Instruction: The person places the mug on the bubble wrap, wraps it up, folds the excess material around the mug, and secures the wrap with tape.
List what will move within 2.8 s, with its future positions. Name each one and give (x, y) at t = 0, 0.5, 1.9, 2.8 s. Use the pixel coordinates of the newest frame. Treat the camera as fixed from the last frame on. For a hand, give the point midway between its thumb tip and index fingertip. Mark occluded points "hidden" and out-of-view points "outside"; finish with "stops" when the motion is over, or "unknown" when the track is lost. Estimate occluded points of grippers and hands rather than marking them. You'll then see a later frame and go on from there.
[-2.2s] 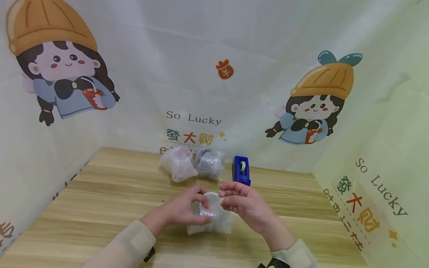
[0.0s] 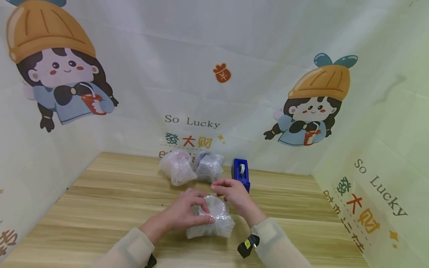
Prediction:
right hand: (207, 183) (206, 187) (216, 194) (219, 196)

